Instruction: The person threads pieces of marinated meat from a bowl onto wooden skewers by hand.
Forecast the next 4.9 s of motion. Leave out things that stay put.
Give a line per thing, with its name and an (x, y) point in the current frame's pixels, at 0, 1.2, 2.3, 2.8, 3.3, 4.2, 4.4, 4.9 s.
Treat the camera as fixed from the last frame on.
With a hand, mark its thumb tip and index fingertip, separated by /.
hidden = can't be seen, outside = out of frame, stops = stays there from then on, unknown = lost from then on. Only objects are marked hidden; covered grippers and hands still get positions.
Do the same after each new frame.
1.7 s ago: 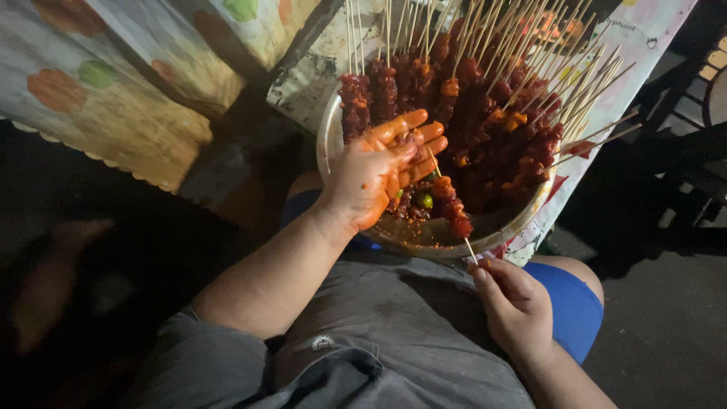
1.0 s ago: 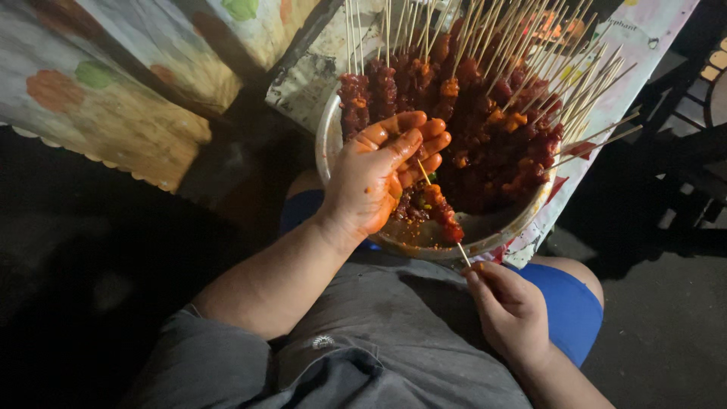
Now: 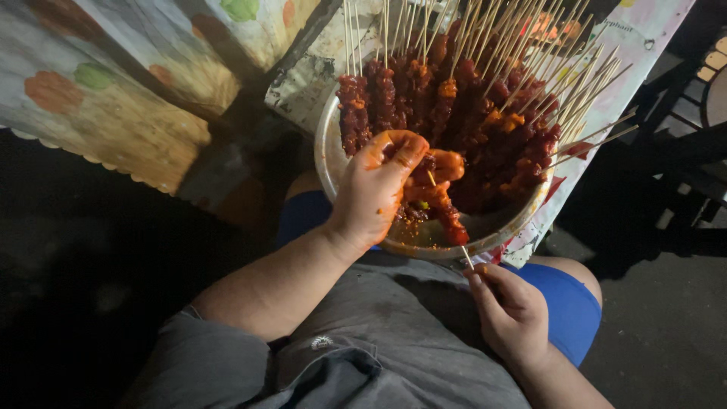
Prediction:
wooden skewer with marinated meat: (449, 216) (466, 203) (471, 199) stops
small red marinated meat piece: (421, 162) (456, 175) (463, 167) stops
left hand: (413, 142)/(426, 145) (462, 195)/(470, 183) (410, 156)/(409, 136) (370, 186)/(372, 184) (395, 166)/(396, 160) (380, 178)/(384, 177) (377, 170)/(379, 168) (392, 177)/(399, 175)
right hand: (474, 281)/(472, 270) (482, 273)/(480, 263) (490, 266)/(484, 259) stops

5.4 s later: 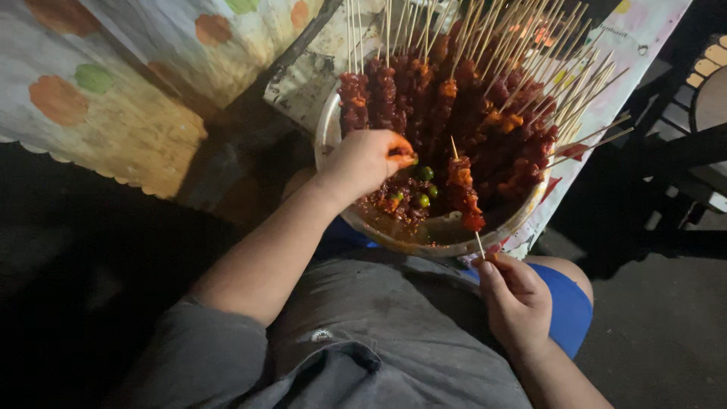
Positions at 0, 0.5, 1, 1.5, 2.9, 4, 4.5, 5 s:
wooden skewer with marinated meat: (468, 199) (453, 206) (445, 209) (453, 208) (457, 209) (457, 210) (466, 202) (451, 209)
small red marinated meat piece: (459, 167) (442, 177) (434, 181) (443, 179) (449, 183) (450, 188) (460, 178) (442, 183)
dark red marinated meat piece: (400, 153) (409, 146) (421, 149) (432, 152) (440, 160) (443, 176) (452, 160) (421, 147)
left hand: (404, 163)/(406, 150) (402, 132)/(416, 125) (409, 130)/(420, 127) (418, 137)/(433, 134) (434, 156)/(448, 158) (440, 156)/(458, 158) (432, 172)/(452, 157) (406, 133)/(428, 128)
right hand: (487, 269)/(480, 261) (478, 273)/(471, 264) (474, 276)/(469, 264) (475, 274)/(471, 261) (478, 278)/(473, 263) (478, 277)/(474, 262) (484, 272)/(480, 261) (476, 277)/(473, 264)

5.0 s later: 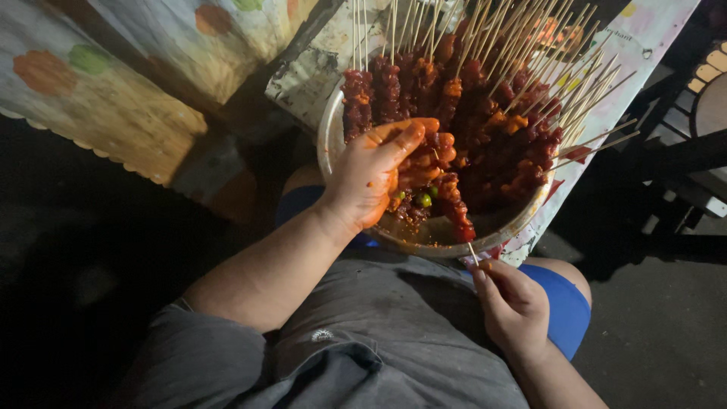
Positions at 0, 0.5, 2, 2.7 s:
dark red marinated meat piece: (428, 144) (427, 152) (431, 171) (442, 166)
left hand: (414, 130)/(436, 126) (418, 133)/(427, 122) (431, 151)/(432, 146) (434, 148)/(442, 147)

